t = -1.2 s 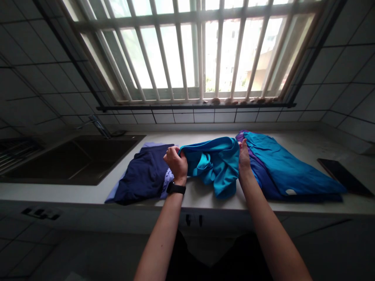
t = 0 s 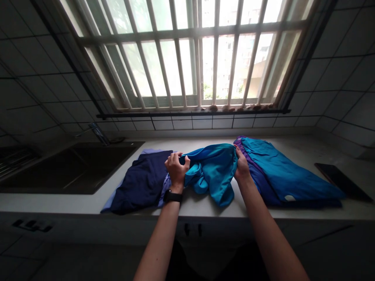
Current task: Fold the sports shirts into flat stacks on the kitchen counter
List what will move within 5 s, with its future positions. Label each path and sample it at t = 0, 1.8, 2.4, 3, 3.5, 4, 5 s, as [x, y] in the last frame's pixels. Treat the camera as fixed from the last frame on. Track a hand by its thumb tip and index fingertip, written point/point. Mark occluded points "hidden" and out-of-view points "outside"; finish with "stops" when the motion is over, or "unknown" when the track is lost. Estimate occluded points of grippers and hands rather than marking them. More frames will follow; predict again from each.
turquoise sports shirt with white lettering: [212, 170] [217, 183] [196, 154] [214, 218] [207, 203] [212, 211] [216, 227]
left hand: [185, 157]/[183, 155] [203, 172]/[201, 171] [172, 166]/[179, 163] [186, 240]/[189, 227] [190, 209]/[186, 206] [198, 212]/[193, 211] [204, 178]/[194, 184]
right hand: [236, 145]/[234, 147] [243, 141]/[238, 153] [241, 151]/[245, 153] [243, 204]/[240, 207] [221, 183]/[226, 181] [222, 175]/[229, 174] [228, 184]/[228, 166]

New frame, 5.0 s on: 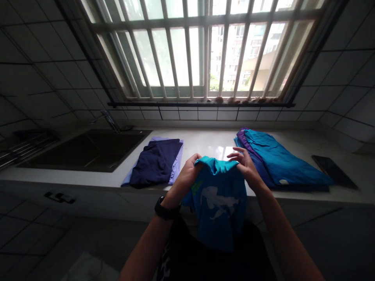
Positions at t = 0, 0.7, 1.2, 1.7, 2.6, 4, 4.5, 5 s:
turquoise sports shirt with white lettering: [218, 198] [213, 191] [218, 183] [213, 143] [206, 177] [209, 176] stops
left hand: [210, 158]/[201, 164] [194, 175]/[187, 175] [189, 169]/[182, 169] [170, 93]/[172, 98] [180, 148]/[180, 148] [197, 157]/[196, 157] [196, 157]/[196, 160] [197, 157]/[196, 160]
right hand: [230, 166]/[230, 151] [238, 151]/[239, 151] [253, 140]/[252, 149] [246, 81]/[246, 90] unknown

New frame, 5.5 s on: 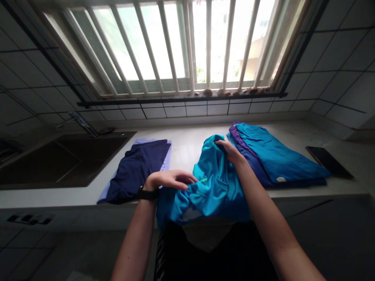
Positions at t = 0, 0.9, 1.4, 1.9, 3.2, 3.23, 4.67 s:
turquoise sports shirt with white lettering: [210, 184] [207, 203] [192, 162] [202, 162] [208, 180] [208, 179] [202, 178]
left hand: [190, 190]/[197, 185] [183, 139]/[184, 140] [111, 96]/[107, 96] [139, 114]/[122, 128] [168, 146]/[163, 146] [166, 143]/[162, 144] unknown
right hand: [214, 143]/[214, 141] [205, 194]/[194, 184] [232, 122]/[228, 122] [250, 88]/[252, 101] [236, 142]/[234, 142] [235, 143]/[232, 143] [188, 157]/[189, 149]

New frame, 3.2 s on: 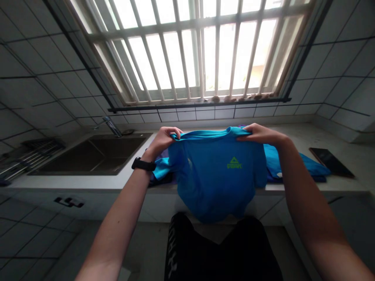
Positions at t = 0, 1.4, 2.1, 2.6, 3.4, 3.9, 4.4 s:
turquoise sports shirt with white lettering: [216, 170] [210, 175] [207, 177] [209, 174] [209, 174] [206, 174] [212, 173]
right hand: [238, 140]/[236, 142] [198, 155]/[199, 149] [199, 152]/[199, 149] [214, 147]/[213, 140] [210, 153]/[208, 146] [203, 147]/[204, 143] [243, 146]/[246, 139]

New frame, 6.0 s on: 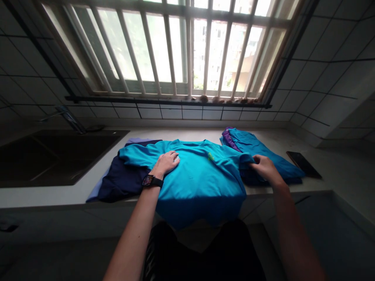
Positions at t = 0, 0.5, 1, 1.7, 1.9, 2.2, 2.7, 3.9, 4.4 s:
right hand: [247, 163]/[250, 162] [260, 147]/[255, 146] [250, 153]/[247, 149] [240, 151]/[239, 154] [219, 152]/[222, 152] [223, 139]/[221, 139] [199, 154]/[204, 149] [249, 157]/[254, 149] [261, 148]/[259, 143]

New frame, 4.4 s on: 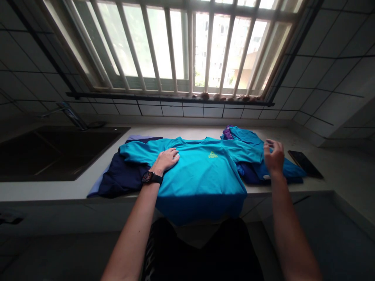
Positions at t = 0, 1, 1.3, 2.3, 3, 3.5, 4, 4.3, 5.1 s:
turquoise sports shirt with white lettering: [200, 176] [200, 178] [199, 177] [192, 177] [195, 178] stops
left hand: [178, 156]/[179, 153] [178, 156]/[179, 153] [178, 156]/[179, 152] [135, 154]/[129, 153] [185, 172]/[179, 165] [188, 168]/[187, 169] [199, 169]/[195, 167] [199, 167]/[201, 162] [169, 153]/[168, 152]
right hand: [262, 147]/[260, 141] [219, 153]/[218, 152] [215, 162]/[212, 159] [202, 163]/[201, 157] [203, 163]/[200, 159] [201, 166]/[195, 160] [203, 165]/[199, 162] [205, 165]/[199, 165] [211, 151]/[205, 147]

